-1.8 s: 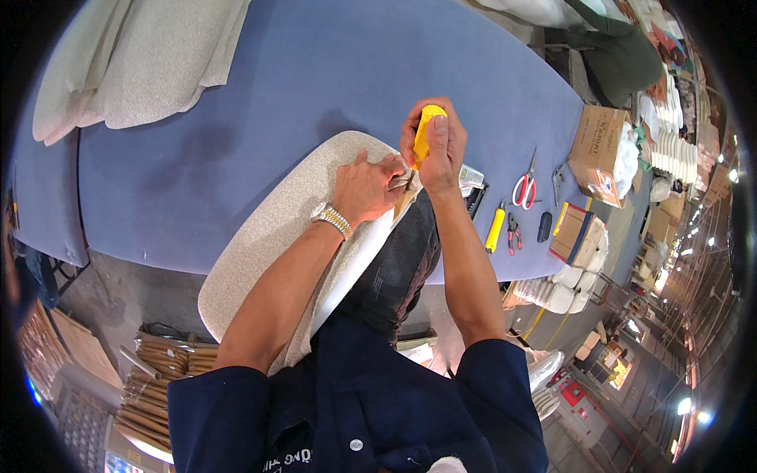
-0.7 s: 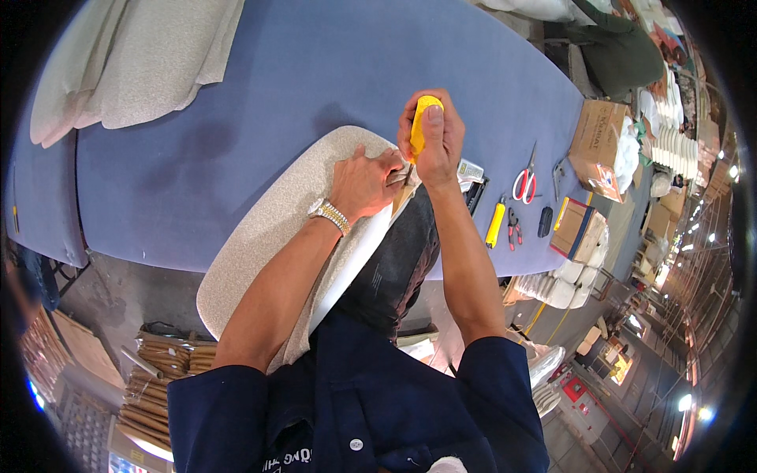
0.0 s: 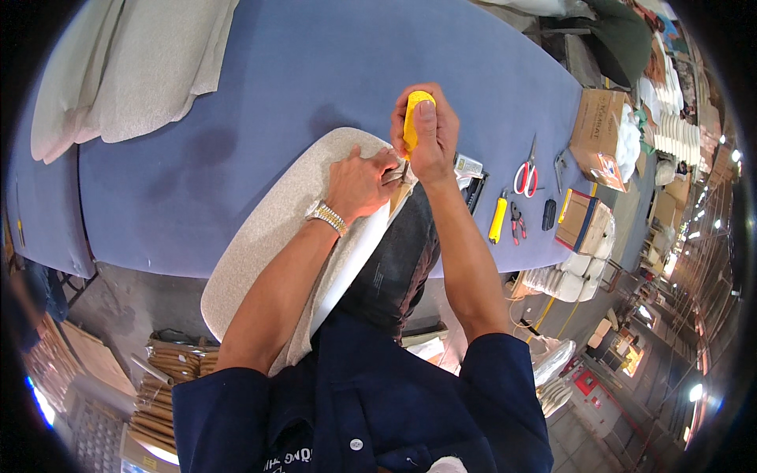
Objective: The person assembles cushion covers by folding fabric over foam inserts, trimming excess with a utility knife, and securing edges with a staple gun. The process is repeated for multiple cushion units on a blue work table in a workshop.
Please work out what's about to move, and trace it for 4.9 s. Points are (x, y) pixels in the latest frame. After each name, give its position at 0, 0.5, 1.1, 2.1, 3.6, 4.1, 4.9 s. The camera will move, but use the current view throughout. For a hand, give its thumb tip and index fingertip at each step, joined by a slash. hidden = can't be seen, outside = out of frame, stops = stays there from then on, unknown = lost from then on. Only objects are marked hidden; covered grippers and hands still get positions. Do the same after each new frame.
beige fabric-covered foam cushion: (302, 245) (302, 245) (310, 238) (252, 263) (240, 221) (221, 216) (238, 194)
yellow-handled screwdriver: (412, 132) (476, 142) (520, 152) (499, 222) stops
left hand: (396, 184)/(393, 164) (396, 184)/(393, 162) (385, 178)/(379, 161) (256, 191)/(263, 165) (171, 304)/(197, 269) (176, 308)/(188, 273) (228, 311)/(201, 281)

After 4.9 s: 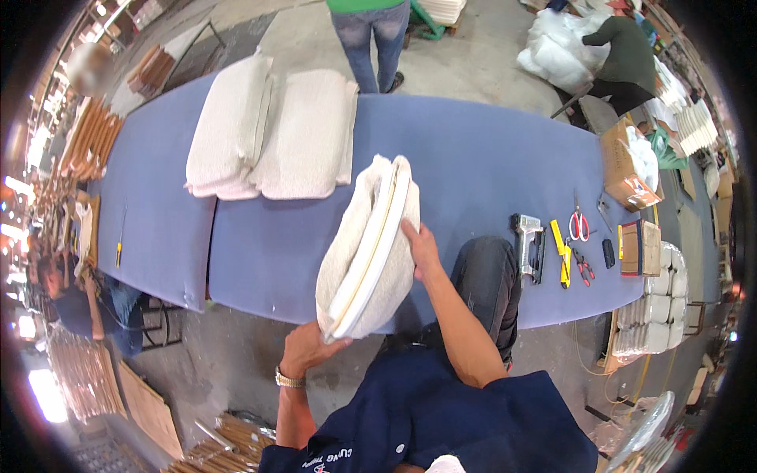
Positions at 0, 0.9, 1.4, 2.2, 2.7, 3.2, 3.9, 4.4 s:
beige fabric-covered foam cushion: (370, 251) (402, 231) (464, 194) (461, 203) (457, 195) (455, 201) stops
left hand: (349, 345)/(325, 323) (392, 266)/(368, 226) (431, 274)/(412, 243) (442, 268)/(421, 232) (435, 266)/(428, 233) (440, 270)/(423, 234) stops
right hand: (403, 220)/(399, 220) (409, 227)/(420, 195) (451, 216)/(433, 205) (436, 245)/(427, 232) (445, 231)/(440, 224) (438, 252)/(438, 245) (438, 256)/(441, 247) (430, 251)/(439, 247)

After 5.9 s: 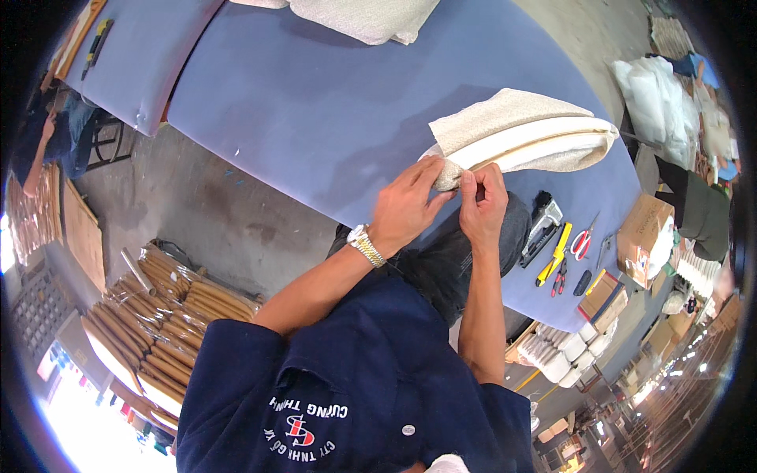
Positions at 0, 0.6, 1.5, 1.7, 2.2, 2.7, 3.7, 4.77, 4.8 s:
beige fabric-covered foam cushion: (520, 140) (521, 140) (526, 134) (527, 134) (529, 144) (525, 147) (521, 144) (506, 162) (507, 162)
silver pneumatic staple gun: (542, 226) (542, 226) (542, 226) (542, 226) (542, 226) (538, 216) (501, 223) (501, 238) (503, 237)
left hand: (445, 194)/(439, 159) (440, 194)/(452, 161) (435, 180)/(447, 150) (436, 181)/(450, 154) (436, 189)/(450, 165) (436, 190)/(449, 169) (444, 197)/(462, 170) (445, 217)/(467, 183) (445, 217)/(468, 183)
right hand: (465, 172)/(469, 183) (460, 170)/(465, 182) (455, 167)/(460, 172) (457, 171)/(461, 175) (461, 182)/(464, 186) (520, 226)/(543, 226) (481, 234)/(487, 222) (478, 245)/(484, 232) (480, 245)/(486, 232)

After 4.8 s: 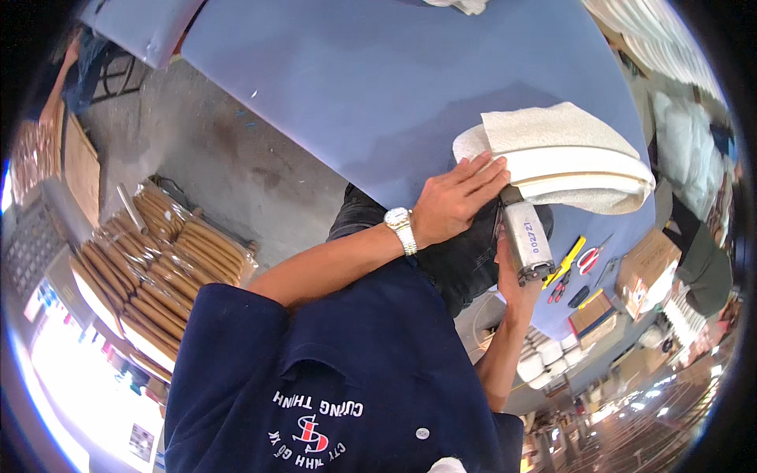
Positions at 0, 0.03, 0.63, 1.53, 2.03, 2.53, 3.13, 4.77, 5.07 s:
beige fabric-covered foam cushion: (552, 163) (554, 164) (557, 157) (562, 146) (560, 148) (565, 150) (379, 190) (389, 188) (389, 186)
silver pneumatic staple gun: (525, 236) (526, 236) (524, 232) (523, 231) (523, 235) (548, 257) (525, 273) stops
yellow utility knife: (572, 253) (572, 253) (572, 253) (572, 253) (572, 253) (572, 253) (572, 253) (306, 140) (299, 141)
left hand: (474, 202)/(508, 174) (474, 202)/(510, 174) (479, 193)/(507, 169) (479, 177)/(502, 150) (473, 175)/(498, 147) (488, 164)/(516, 129) (271, 164)/(289, 113) (284, 159)/(282, 158) (280, 155)/(278, 156)
right hand: (502, 239)/(511, 227) (503, 239)/(512, 227) (500, 229)/(509, 215) (494, 227)/(508, 212) (495, 228)/(514, 215) (531, 254)/(548, 258) (552, 256)/(546, 257) (315, 155)/(290, 133) (314, 156)/(286, 134)

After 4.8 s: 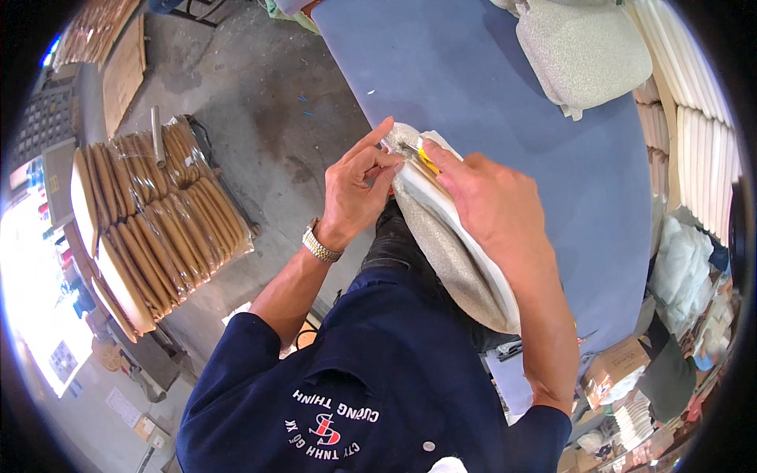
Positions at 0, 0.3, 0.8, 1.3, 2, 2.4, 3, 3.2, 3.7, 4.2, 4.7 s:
beige fabric-covered foam cushion: (455, 231) (457, 229) (455, 226) (452, 220) (448, 217) (458, 221) (458, 221) (458, 221) (426, 119) (392, 164) (400, 200)
yellow utility knife: (427, 160) (419, 157) (435, 173) (446, 167) (491, 172) (575, 241) (584, 245) (584, 245) (584, 245) (584, 245) (583, 233)
left hand: (395, 165)/(394, 163) (392, 160)/(392, 159) (391, 163)/(389, 161) (389, 162)/(385, 158) (382, 145)/(379, 142) (342, 110)/(341, 101) (532, 285)/(572, 279) (530, 206)/(560, 193) (415, 69)/(409, 64) (373, 101)/(360, 99) (351, 138)/(347, 149)
right hand: (445, 178)/(430, 147) (444, 178)/(426, 146) (452, 192)/(439, 159) (454, 188)/(449, 146) (501, 186)/(514, 151) (574, 253)/(588, 240) (554, 308)/(549, 301) (471, 359)/(471, 355) (383, 353)/(380, 349) (499, 360)/(495, 354) (575, 242)/(589, 239)

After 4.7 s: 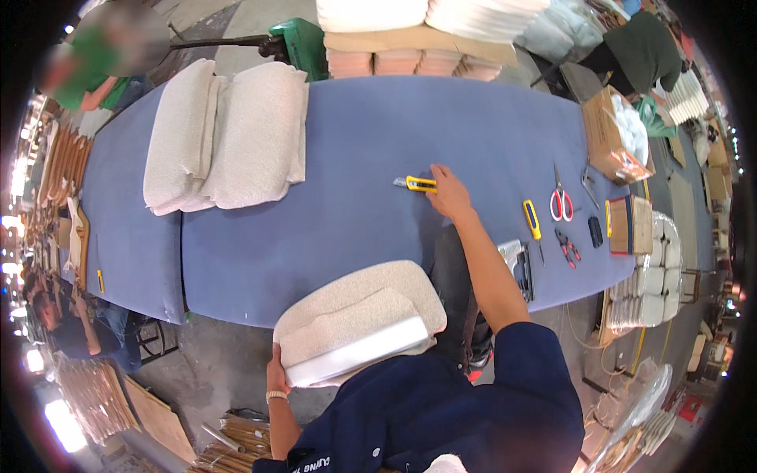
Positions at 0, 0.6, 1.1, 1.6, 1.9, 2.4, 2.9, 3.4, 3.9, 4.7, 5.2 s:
beige fabric-covered foam cushion: (358, 325) (362, 311) (369, 251) (377, 245) (378, 243) (382, 235) (364, 231) (359, 228) (356, 218) (370, 219) (373, 218)
yellow utility knife: (419, 184) (505, 209) stops
left hand: (275, 344)/(289, 347) (280, 343)/(299, 338) (312, 301)/(323, 291) (324, 284)/(332, 280) (318, 283)/(337, 278) (327, 296)/(348, 287) (344, 316)/(309, 298) (336, 314)/(309, 293) (321, 309)/(305, 289) (334, 301)/(312, 287) (326, 302)/(305, 286)
right hand: (431, 192)/(433, 174) (422, 245)/(431, 232) (408, 205)/(405, 187) (412, 304)/(421, 306) (386, 300)/(390, 318) (345, 290)/(350, 296) (320, 289)/(339, 298) (317, 287)/(331, 291) (315, 285)/(329, 288) (336, 294)/(339, 302) (383, 273)/(383, 273)

